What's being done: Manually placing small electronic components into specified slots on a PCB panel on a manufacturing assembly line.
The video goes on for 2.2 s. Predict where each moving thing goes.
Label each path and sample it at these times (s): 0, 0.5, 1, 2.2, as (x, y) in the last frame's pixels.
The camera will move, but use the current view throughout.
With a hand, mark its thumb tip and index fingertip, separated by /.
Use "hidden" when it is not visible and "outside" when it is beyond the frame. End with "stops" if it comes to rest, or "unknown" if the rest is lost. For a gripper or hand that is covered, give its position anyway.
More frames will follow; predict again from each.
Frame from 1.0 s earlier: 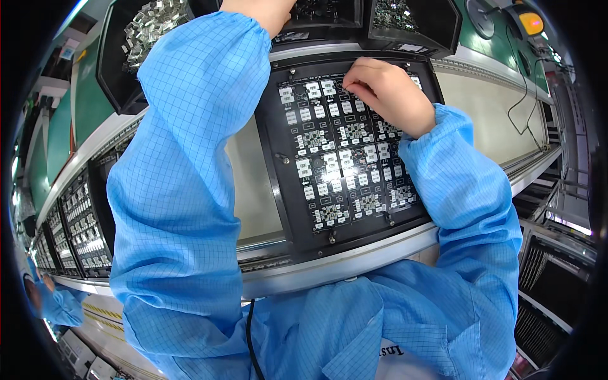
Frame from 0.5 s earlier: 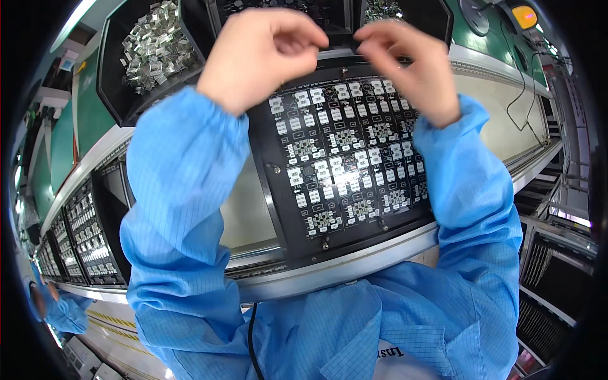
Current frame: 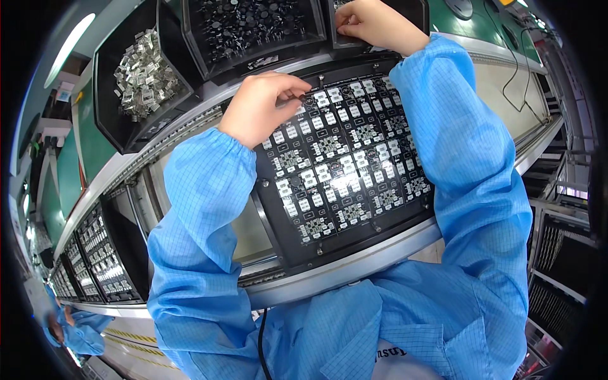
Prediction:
small metallic component: hidden (339, 24) (346, 6) (325, 142)
left hand: (295, 104)/(306, 89) (295, 102)/(304, 94) (289, 98)/(303, 85) (257, 36)/(265, 20)
right hand: (345, 33)/(339, 30) (350, 23)/(344, 19) (348, 6)/(348, 1) (333, 143)/(325, 137)

